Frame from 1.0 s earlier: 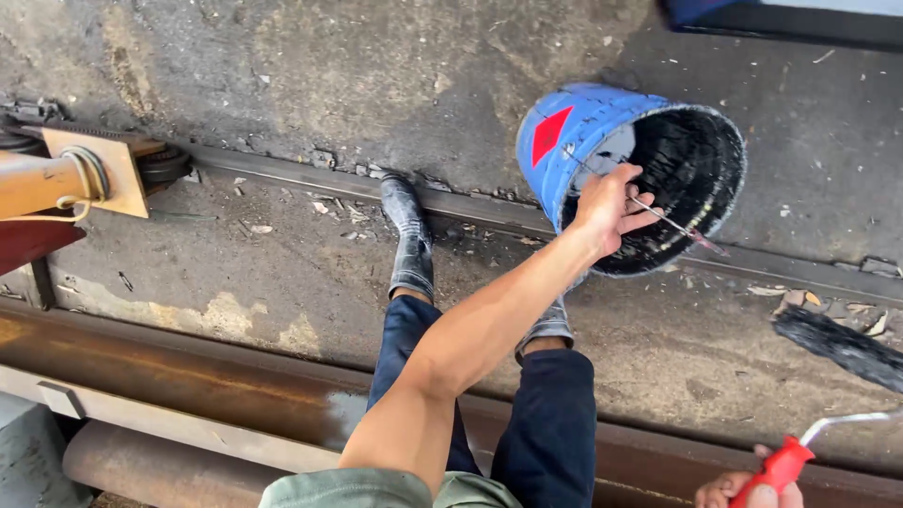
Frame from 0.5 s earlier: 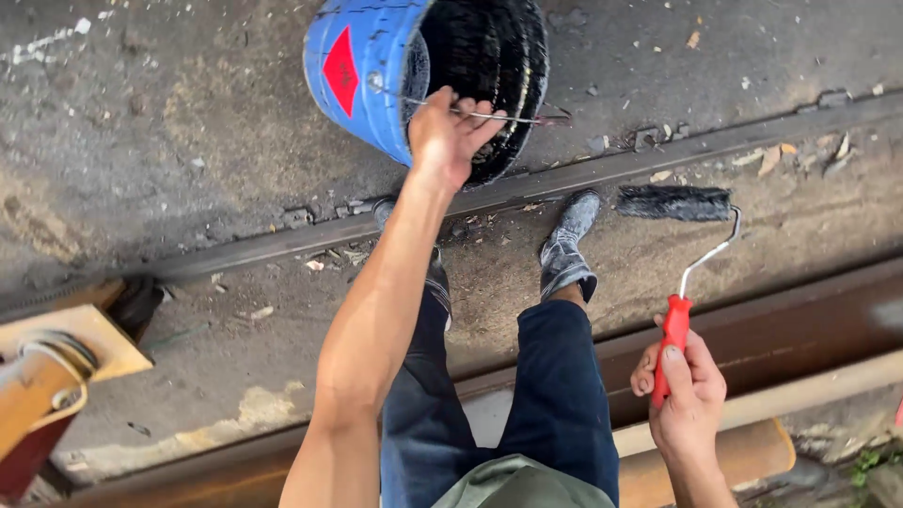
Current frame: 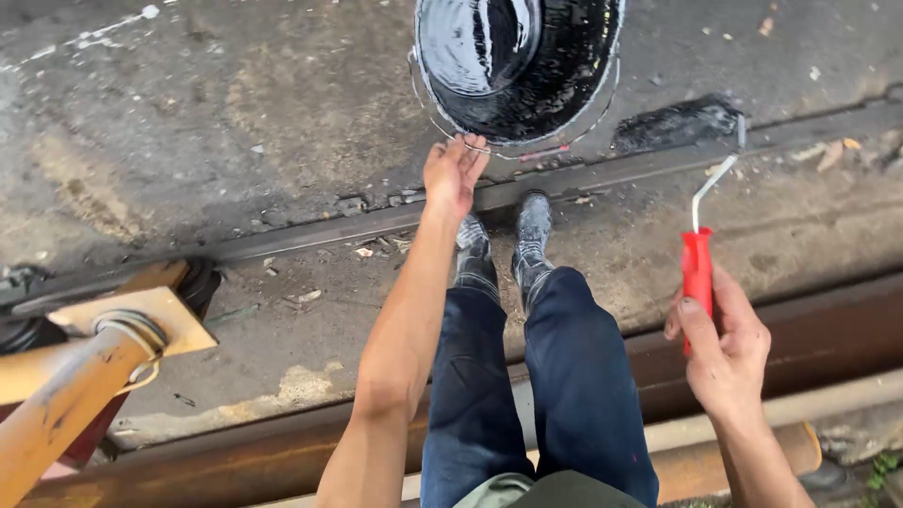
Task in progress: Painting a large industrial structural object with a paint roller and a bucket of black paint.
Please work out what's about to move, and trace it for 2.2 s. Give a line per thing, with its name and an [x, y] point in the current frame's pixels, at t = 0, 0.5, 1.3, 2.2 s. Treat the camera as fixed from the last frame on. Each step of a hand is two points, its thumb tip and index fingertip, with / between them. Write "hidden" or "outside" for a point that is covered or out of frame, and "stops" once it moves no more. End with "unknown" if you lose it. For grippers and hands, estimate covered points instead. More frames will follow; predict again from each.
blue bucket of black paint: [518, 59] [589, 115] stops
paint roller with red handle: [701, 198] [551, 43] [657, 85] [744, 106]
left hand: [455, 141]/[456, 144] [399, 267]/[402, 258] [450, 306]/[421, 274] [520, 258]/[483, 232]
right hand: [684, 295]/[684, 259] [564, 69]/[566, 46] [667, 144]/[679, 130] [729, 161]/[712, 147]

